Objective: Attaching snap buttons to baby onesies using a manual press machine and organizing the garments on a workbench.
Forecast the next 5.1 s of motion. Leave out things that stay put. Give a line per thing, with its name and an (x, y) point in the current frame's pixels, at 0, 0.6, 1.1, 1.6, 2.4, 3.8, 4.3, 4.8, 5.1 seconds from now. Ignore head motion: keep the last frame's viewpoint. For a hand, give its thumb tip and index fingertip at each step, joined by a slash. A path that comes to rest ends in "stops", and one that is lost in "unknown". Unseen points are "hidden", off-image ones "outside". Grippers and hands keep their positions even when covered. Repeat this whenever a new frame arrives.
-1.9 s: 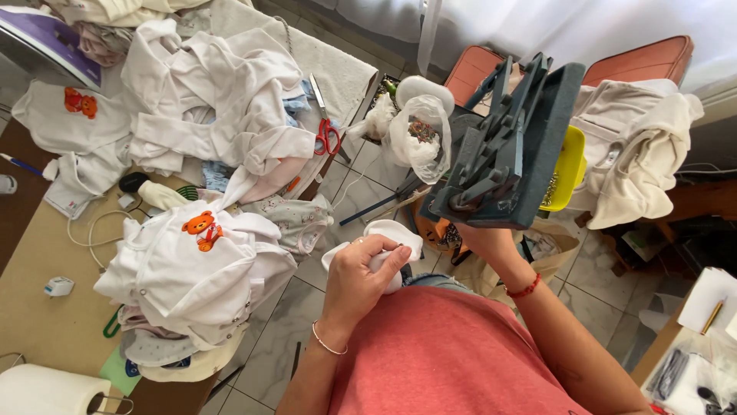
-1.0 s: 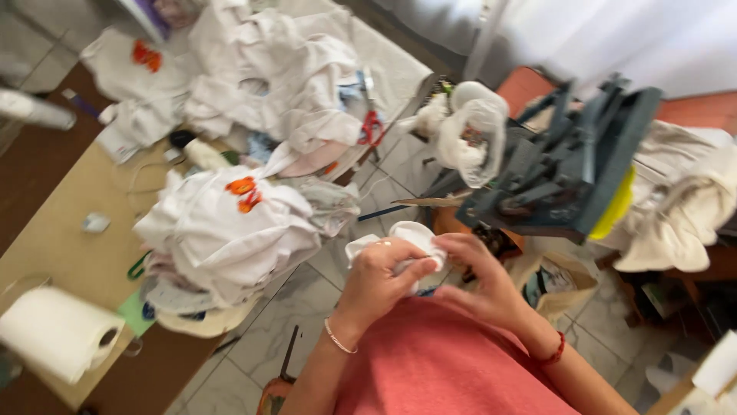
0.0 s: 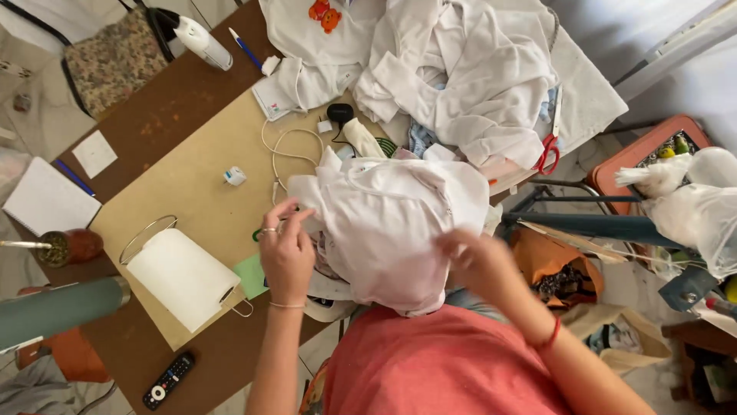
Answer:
white baby onesie with blue-shirted teddy bear print: (391, 231) (383, 227) (379, 219) (389, 226) (386, 229) (377, 215) (379, 208) (613, 303) (690, 374)
left hand: (301, 222)/(314, 214) (368, 243)/(362, 246) (441, 227)/(431, 229) (343, 175)/(340, 167) (331, 175)/(324, 180) (446, 225)/(436, 219) (447, 228)/(444, 227) (647, 400)/(644, 398) (723, 372)/(704, 363)
right hand: (447, 250)/(438, 243) (454, 201)/(454, 202) (442, 215)/(441, 209) (439, 213)/(438, 208) (440, 216)/(441, 211) (450, 213)/(445, 216) (459, 218)/(453, 228) (695, 394)/(668, 349) (711, 371)/(694, 367)

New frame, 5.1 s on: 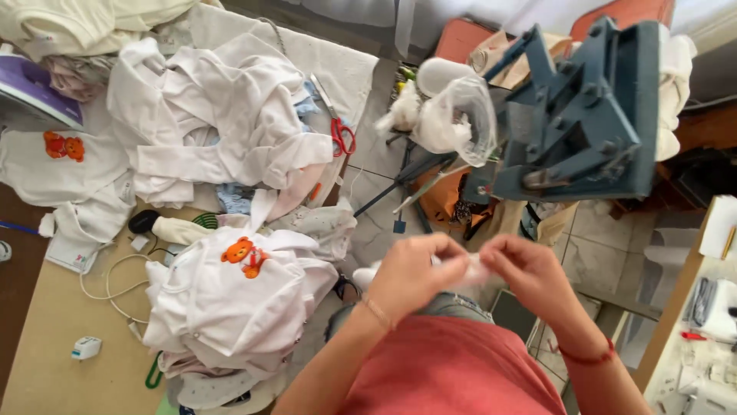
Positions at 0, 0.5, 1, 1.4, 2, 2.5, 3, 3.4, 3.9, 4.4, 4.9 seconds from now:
white baby onesie with blue-shirted teddy bear print: (461, 271) (479, 206) (471, 210) (464, 193) (467, 212) (441, 217) (459, 262) (456, 258) (445, 263) (459, 259) (458, 249)
left hand: (463, 260)/(460, 257) (482, 196)/(478, 195) (477, 188)/(470, 190) (475, 186)/(467, 188) (468, 192)/(466, 191) (495, 245)/(488, 242) (483, 264)/(481, 272) (477, 273)/(476, 280) (480, 272)/(479, 277) (484, 268)/(483, 272) (485, 264)/(484, 269)
right hand: (476, 255)/(471, 257) (496, 198)/(492, 180) (498, 204)/(489, 194) (499, 208)/(486, 197) (488, 190)/(479, 179) (540, 188)/(538, 186) (558, 97)/(555, 108) (542, 114)/(540, 115) (527, 136)/(522, 127) (501, 189)/(496, 188) (570, 140)/(568, 145)

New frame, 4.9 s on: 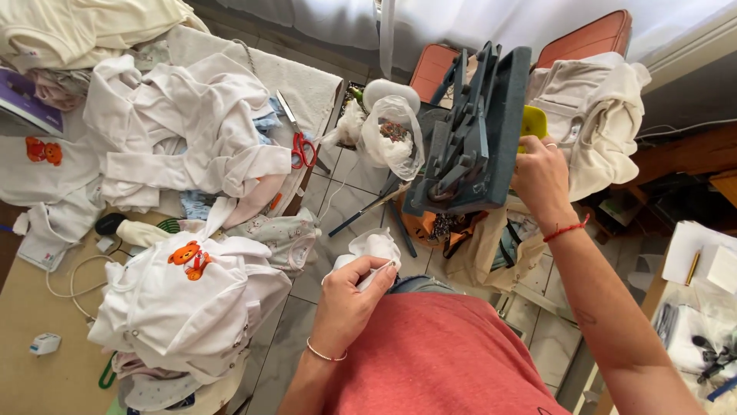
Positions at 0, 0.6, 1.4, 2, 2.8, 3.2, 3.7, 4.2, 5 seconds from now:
white baby onesie with blue-shirted teddy bear print: (371, 254) (361, 261) (343, 271) outside (114, 331) (119, 330) (117, 329) (84, 344) (126, 330)
left hand: (393, 269)/(396, 275) (388, 272)/(392, 270) (372, 289)/(375, 288) outside (77, 375)/(64, 376) (150, 358)/(134, 341) (156, 368)/(154, 373) (99, 389)/(130, 371) (172, 389)/(167, 389)
right hand: (511, 160)/(509, 164) (458, 179)/(468, 188) (431, 215)/(426, 217) (266, 360)/(263, 354) (188, 270)/(182, 253) (158, 279)/(169, 275) (144, 286)/(164, 279) (60, 370)/(50, 349) (144, 264)/(158, 256)

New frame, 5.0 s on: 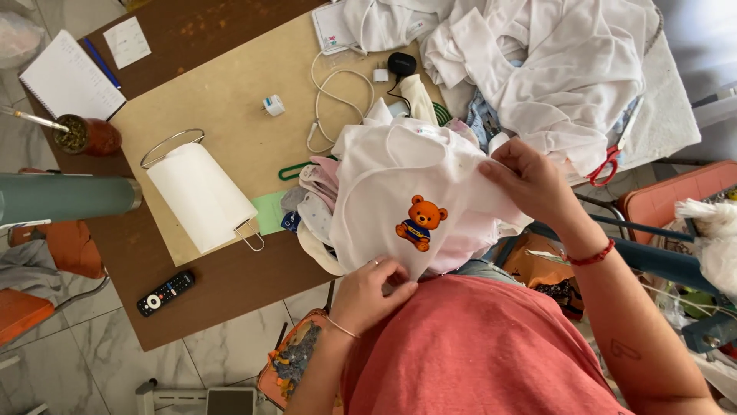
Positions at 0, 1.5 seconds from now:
left hand: (407, 278)/(399, 271) (392, 139)/(375, 132)
right hand: (483, 168)/(493, 169) (458, 156)/(467, 151)

